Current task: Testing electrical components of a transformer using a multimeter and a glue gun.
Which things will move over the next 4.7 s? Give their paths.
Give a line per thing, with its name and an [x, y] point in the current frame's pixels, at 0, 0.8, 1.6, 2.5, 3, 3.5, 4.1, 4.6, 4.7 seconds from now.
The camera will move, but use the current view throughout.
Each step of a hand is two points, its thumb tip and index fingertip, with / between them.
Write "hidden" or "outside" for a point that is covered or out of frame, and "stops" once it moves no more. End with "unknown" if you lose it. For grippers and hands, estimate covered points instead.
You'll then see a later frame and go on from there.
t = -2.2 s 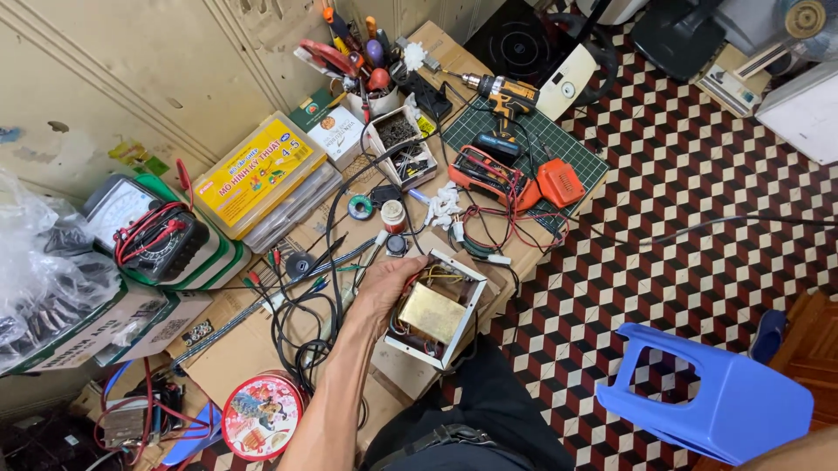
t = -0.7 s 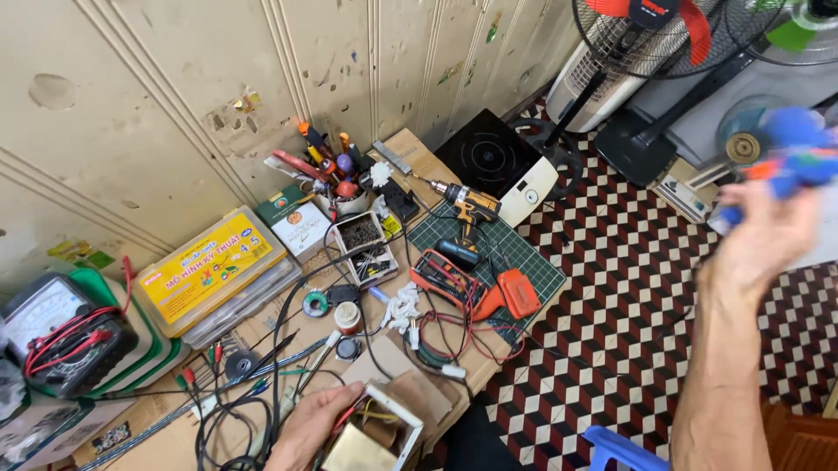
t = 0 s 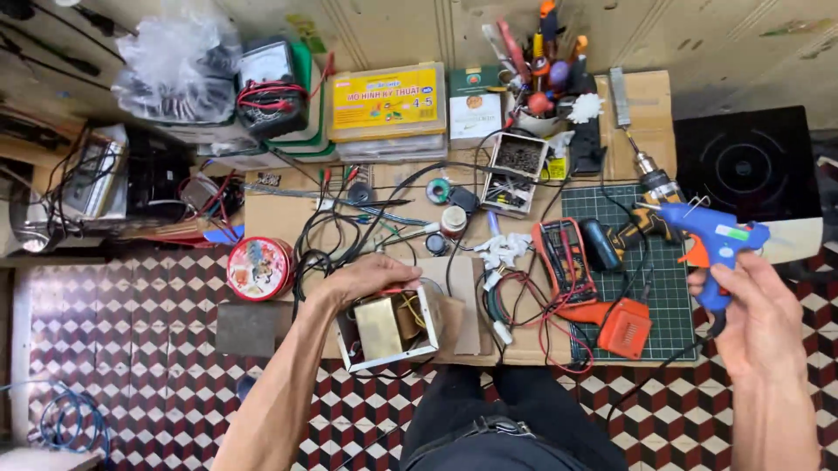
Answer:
blue hot glue gun: [716, 242] [592, 289] [582, 301] outside [756, 163] [742, 172] [720, 186] stops
transformer in open metal case: [385, 327] [397, 309] stops
left hand: [417, 270]/[417, 287] [331, 291]/[335, 274] [482, 325]/[452, 313] [568, 352]/[563, 341] unknown
right hand: [718, 268]/[720, 246] [591, 322]/[587, 300] [590, 332]/[582, 314] outside [754, 175]/[758, 173] [749, 215]/[753, 203] [443, 313]/[450, 286] [432, 310]/[445, 285] [434, 309]/[446, 286]

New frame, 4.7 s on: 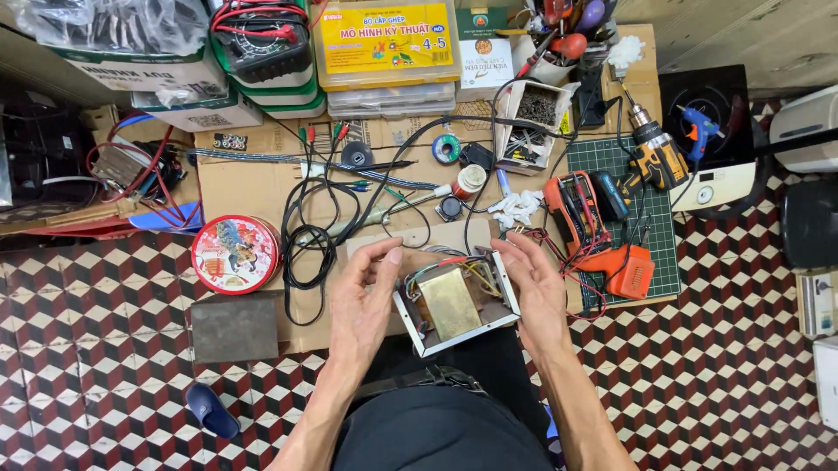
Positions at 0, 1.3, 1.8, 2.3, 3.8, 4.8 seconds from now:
transformer in open metal case: [452, 302] [457, 304] [459, 303] [445, 294] [445, 294] [442, 286]
left hand: [396, 258]/[398, 242] [483, 261]/[475, 249] [486, 255]/[475, 255] [298, 123]/[305, 121] [335, 165]/[338, 165] [417, 351]/[405, 333]
right hand: [508, 256]/[509, 231] [512, 263]/[494, 255] [516, 267]/[496, 259] [538, 273]/[524, 263] [596, 302]/[603, 284] [521, 322]/[512, 297]

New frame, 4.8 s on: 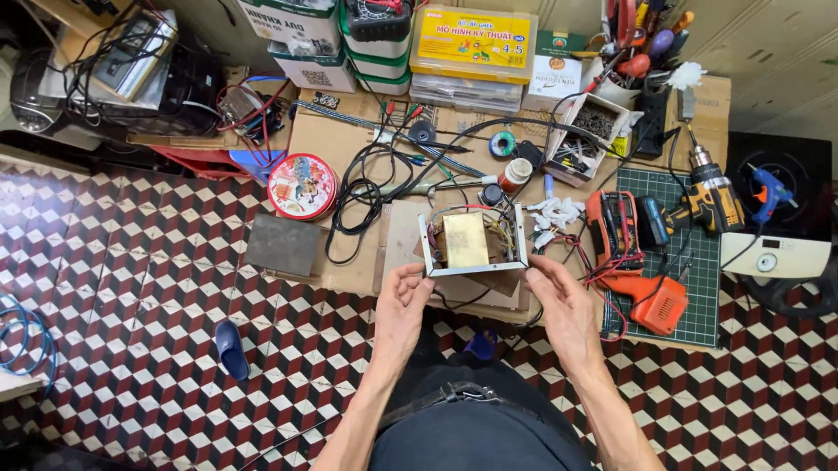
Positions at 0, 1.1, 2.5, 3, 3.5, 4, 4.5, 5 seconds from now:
transformer in open metal case: [469, 241] [464, 236] [485, 246] [490, 248] [481, 246] stops
small brown wooden board: [490, 279] [490, 279] [441, 243] [435, 236] [435, 222] [432, 214] [430, 185] [430, 185]
left hand: [431, 283]/[425, 269] [424, 281]/[423, 257] [410, 230]/[430, 235] [410, 229]/[429, 229] [409, 228]/[427, 229] [409, 228]/[428, 230] [396, 235]/[402, 231] [406, 211]/[432, 259]
right hand: [533, 276]/[531, 259] [522, 292]/[521, 279] [529, 246]/[522, 242] [527, 251]/[527, 243] [528, 246]/[519, 242] [525, 238]/[517, 229] [543, 225]/[543, 226] [506, 175]/[504, 219]

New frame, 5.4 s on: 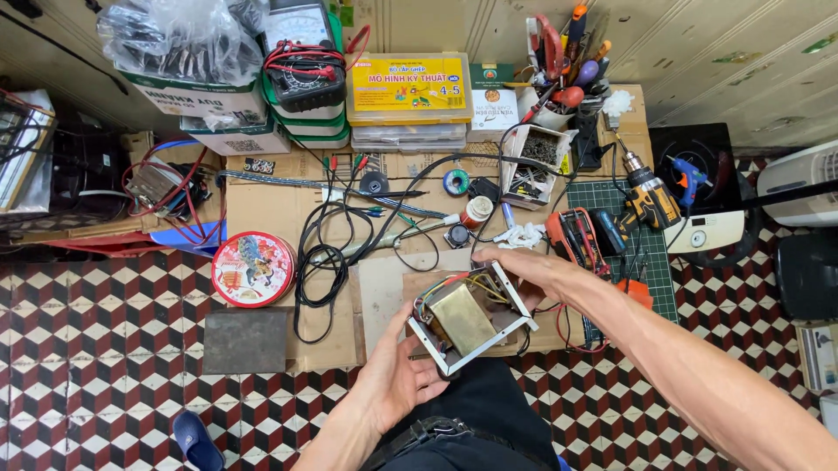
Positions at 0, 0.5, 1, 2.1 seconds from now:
transformer in open metal case: [466, 318] [481, 338] [470, 304] [470, 294]
left hand: [403, 305]/[440, 332] [440, 345]/[428, 331] [437, 317]/[417, 276] [409, 349]/[407, 330]
right hand: [478, 253]/[488, 283] [531, 301]/[519, 290] [530, 298]/[511, 275] [549, 293]/[516, 275]

